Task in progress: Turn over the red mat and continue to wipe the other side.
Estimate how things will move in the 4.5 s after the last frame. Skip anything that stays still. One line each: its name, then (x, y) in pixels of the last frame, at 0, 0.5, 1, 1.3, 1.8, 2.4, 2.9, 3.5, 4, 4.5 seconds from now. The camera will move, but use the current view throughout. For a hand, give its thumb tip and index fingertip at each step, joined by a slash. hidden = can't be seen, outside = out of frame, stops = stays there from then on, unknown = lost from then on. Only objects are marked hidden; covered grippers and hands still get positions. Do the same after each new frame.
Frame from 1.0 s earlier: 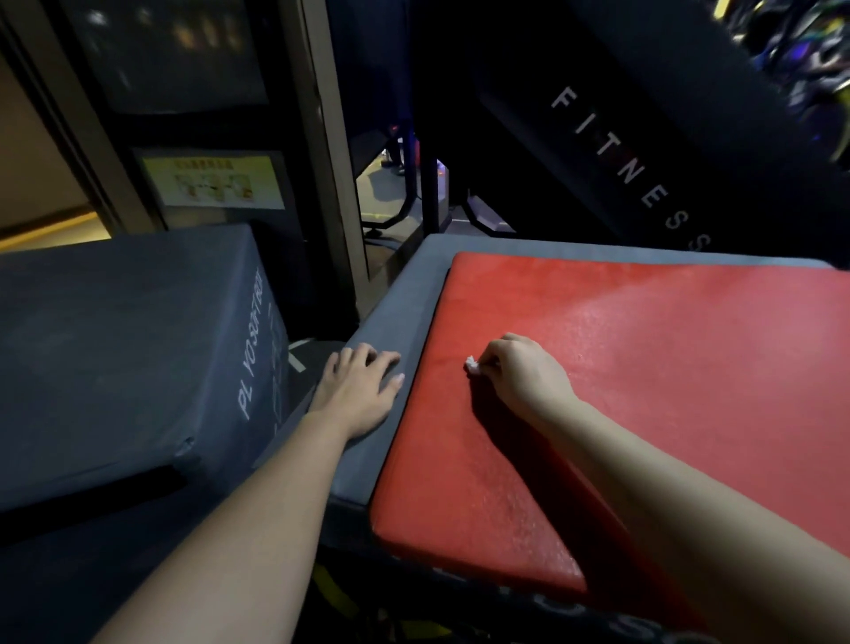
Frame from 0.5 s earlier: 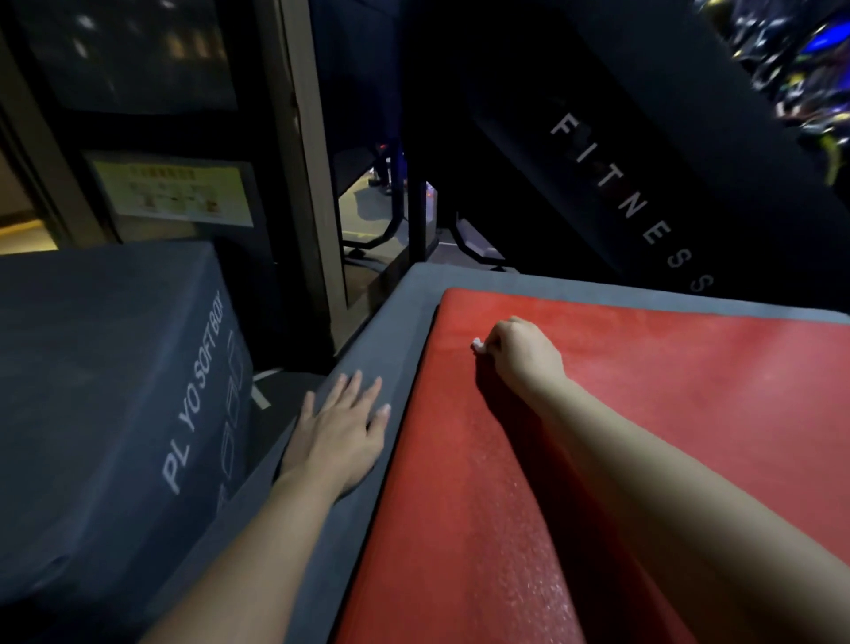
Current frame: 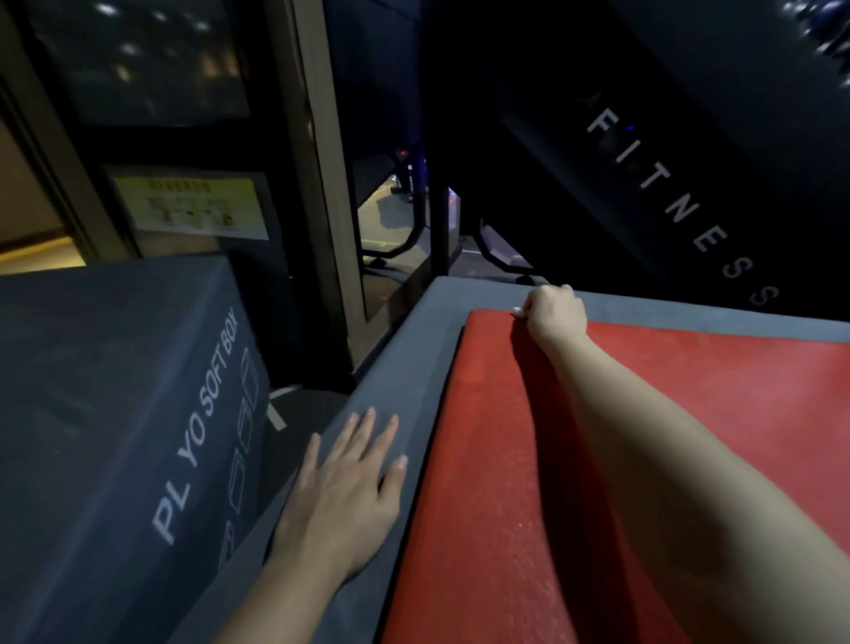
crumpled white wet wipe: (518, 312) (496, 310) (487, 347) (475, 400) (464, 538) outside outside outside (397, 591) (435, 430)
left hand: (398, 451)/(393, 405) (397, 446)/(392, 401) (394, 447)/(390, 402) (393, 449)/(389, 407) (392, 450)/(389, 410) (318, 603)/(312, 523) (315, 607)/(318, 530) (315, 604)/(319, 524) (326, 599)/(325, 516) (363, 470)/(359, 422)
right hand: (516, 309)/(534, 309) (500, 312)/(499, 313) (485, 348)/(492, 344) (482, 404)/(482, 404) (473, 547)/(471, 544) outside outside outside (403, 600)/(415, 596) (442, 430)/(451, 437)

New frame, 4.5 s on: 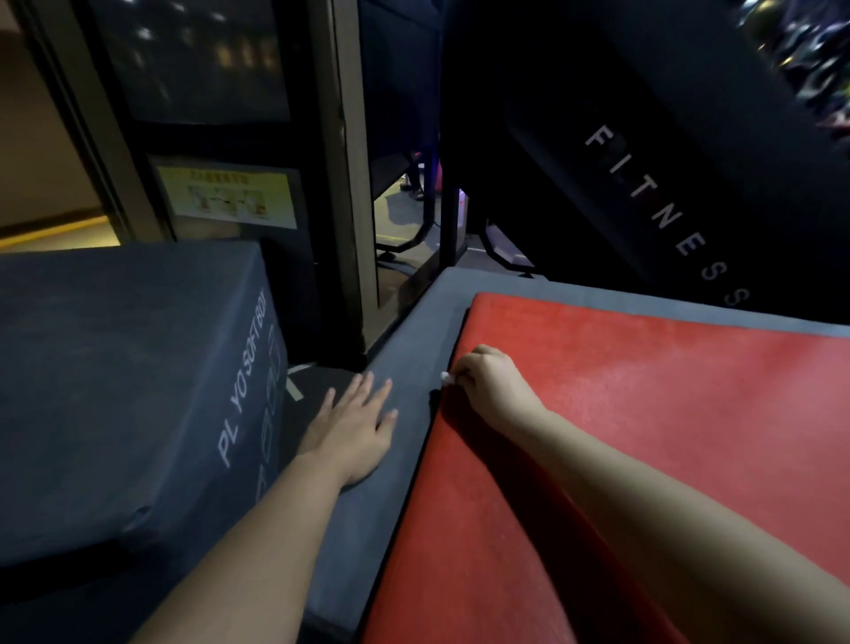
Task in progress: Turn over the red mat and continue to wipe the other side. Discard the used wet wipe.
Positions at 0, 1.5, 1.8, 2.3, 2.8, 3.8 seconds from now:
crumpled white wet wipe: (446, 378) (594, 443) outside hidden outside outside
left hand: (390, 406)/(385, 373) (393, 419)/(384, 383) (615, 486)/(579, 454) outside outside outside
right hand: (451, 378)/(458, 384) (591, 435)/(601, 455) outside unknown

